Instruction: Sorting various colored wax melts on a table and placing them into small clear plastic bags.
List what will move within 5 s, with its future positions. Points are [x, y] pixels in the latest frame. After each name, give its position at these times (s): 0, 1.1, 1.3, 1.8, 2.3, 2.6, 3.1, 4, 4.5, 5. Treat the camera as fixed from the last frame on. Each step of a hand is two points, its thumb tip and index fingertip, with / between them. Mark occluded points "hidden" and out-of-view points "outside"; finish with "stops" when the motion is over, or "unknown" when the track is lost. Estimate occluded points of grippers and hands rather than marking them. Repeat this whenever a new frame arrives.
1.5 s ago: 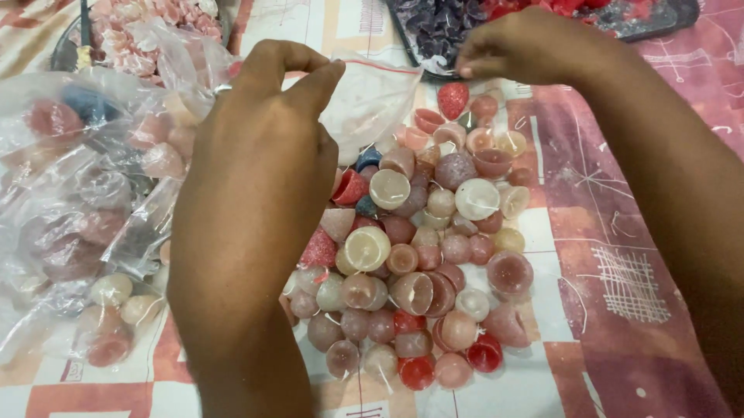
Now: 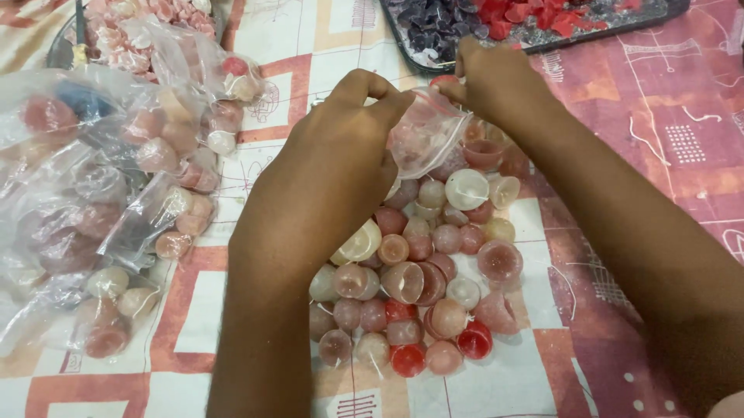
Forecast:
small clear zip bag with red seal line: [425, 135] [436, 135] [445, 128] [452, 136] [458, 149] [459, 149] [458, 139] stops
red wax melt: [445, 85] [527, 219] [521, 210] [513, 205] [509, 208] [506, 210] [502, 214] stops
rose pink wax melt: [471, 238] [471, 238] [471, 238] [471, 238] [471, 238] [471, 238] [471, 238] [456, 236] [453, 234] [462, 148]
left hand: [375, 153]/[409, 95] [380, 146]/[417, 93] [389, 145]/[422, 89] [391, 150]/[430, 101] [392, 166]/[442, 110] [393, 162]/[440, 110] [411, 152]/[447, 102] [405, 140]/[437, 105] [401, 145]/[438, 109] [402, 158]/[443, 107]
right hand: [440, 90]/[467, 70] [533, 238]/[513, 200] [534, 221]/[512, 193] [522, 205]/[505, 181] [448, 256]/[423, 217] [465, 256]/[437, 208] [481, 161]/[484, 140] [489, 253]/[448, 234] [468, 247]/[451, 221] [477, 160]/[476, 152]

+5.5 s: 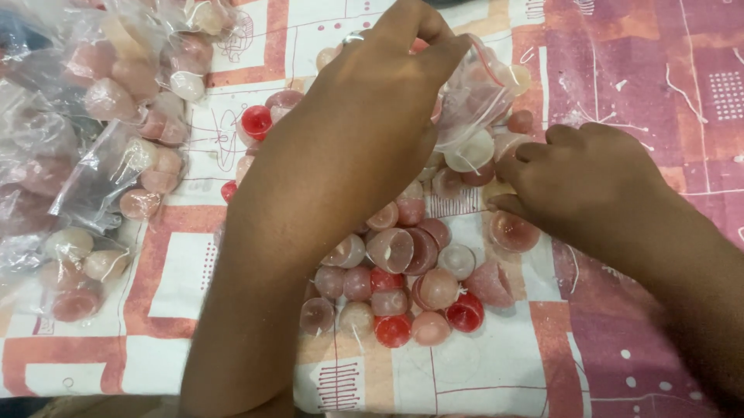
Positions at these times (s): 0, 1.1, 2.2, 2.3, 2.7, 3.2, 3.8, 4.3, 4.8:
small clear zip bag with red seal line: [474, 93] [467, 96] [488, 126] [485, 132] [475, 145] [474, 164] [470, 180] [467, 190] [476, 196]
yellow wax melt: [498, 193] [485, 109] [478, 151] [477, 157] [462, 172] [454, 188] [463, 194] [462, 199] [468, 200]
left hand: [413, 103]/[453, 51] [415, 119]/[463, 41] [453, 130]/[441, 69] [449, 141]/[442, 34] [454, 138]/[448, 86] [441, 140]/[449, 113] [452, 162]/[446, 156] [444, 174]/[458, 140] [462, 190]/[456, 180]
right hand: [498, 211]/[521, 179] [495, 181]/[505, 106] [585, 101]/[598, 59] [576, 103]/[592, 30] [534, 116]/[542, 85] [491, 176]/[502, 123] [510, 156]/[508, 143] [500, 204]/[495, 163] [503, 192]/[498, 171]

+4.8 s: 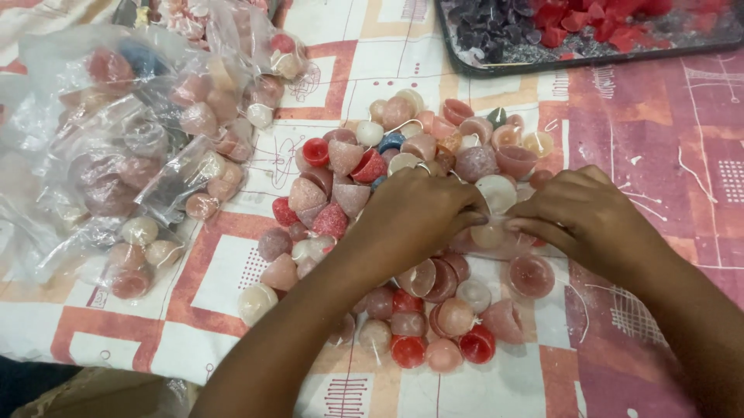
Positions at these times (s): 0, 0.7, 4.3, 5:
small clear zip bag with red seal line: [494, 232] [278, 73] [285, 79] [285, 79]
yellow wax melt: [487, 233] hidden [292, 89] [292, 89]
crinkled clear zip bag: hidden hidden [280, 339] [467, 206]
left hand: [482, 223]/[478, 215] [261, 73]/[258, 80] [247, 347]/[303, 308] [399, 142]/[398, 84]
right hand: [519, 234]/[516, 216] [526, 197]/[521, 146] unknown

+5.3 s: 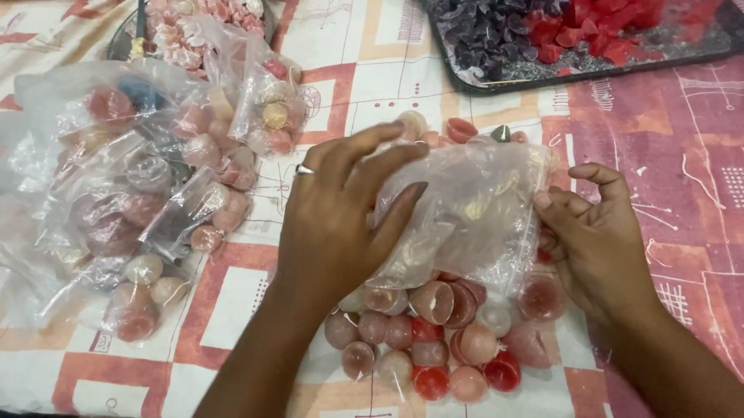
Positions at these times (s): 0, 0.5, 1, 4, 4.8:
crinkled clear zip bag: [465, 215] [466, 203] [464, 184] hidden hidden
clear zip bag: hidden hidden hidden outside [473, 218]
left hand: [414, 186]/[402, 135] [379, 179]/[349, 92] [372, 169]/[357, 109] outside [449, 274]/[463, 252]
right hand: [545, 199]/[572, 172] [543, 202]/[577, 172] [529, 210]/[534, 196] unknown

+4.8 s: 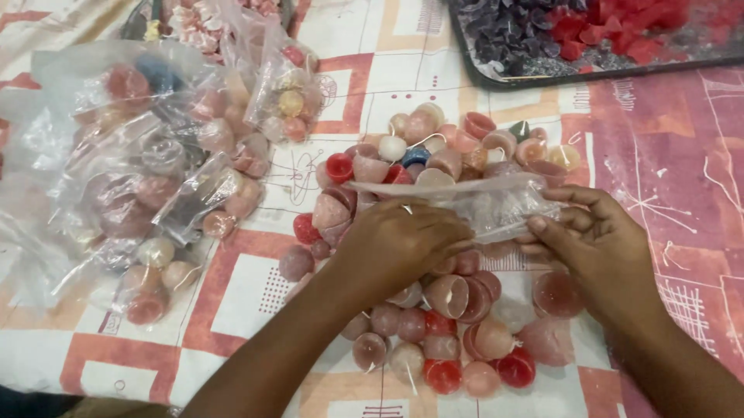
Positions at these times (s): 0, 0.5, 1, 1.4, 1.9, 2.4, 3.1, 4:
clear zip bag: [477, 207] [488, 204] [501, 207] [529, 228] [512, 223] [505, 233] [498, 226] [562, 217]
left hand: [450, 260]/[465, 238] [462, 244]/[458, 233] [483, 259]/[478, 212] [503, 296]/[502, 260] [498, 278]/[490, 277] [506, 286]/[499, 282] [456, 228]/[455, 205] [447, 205]/[412, 125]
right hand: [541, 223]/[546, 197] [525, 257]/[557, 239] [523, 272]/[547, 274] [572, 314]/[569, 297] [536, 290]/[538, 281] [521, 316]/[534, 286] [525, 331]/[535, 286] [728, 209]/[615, 215]

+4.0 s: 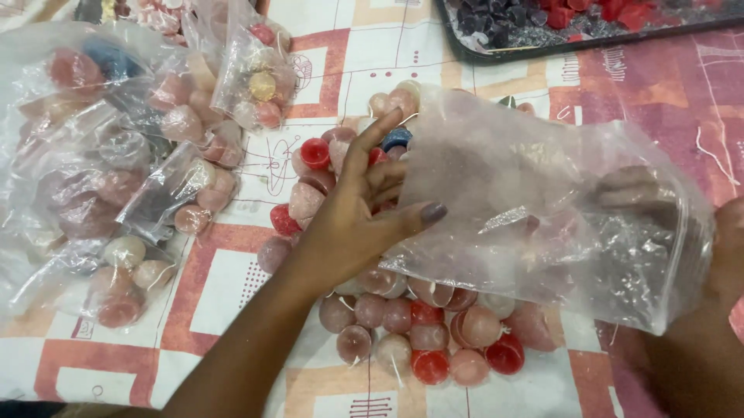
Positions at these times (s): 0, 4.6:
left hand: [426, 201]/[387, 116] [407, 132]/[402, 73]

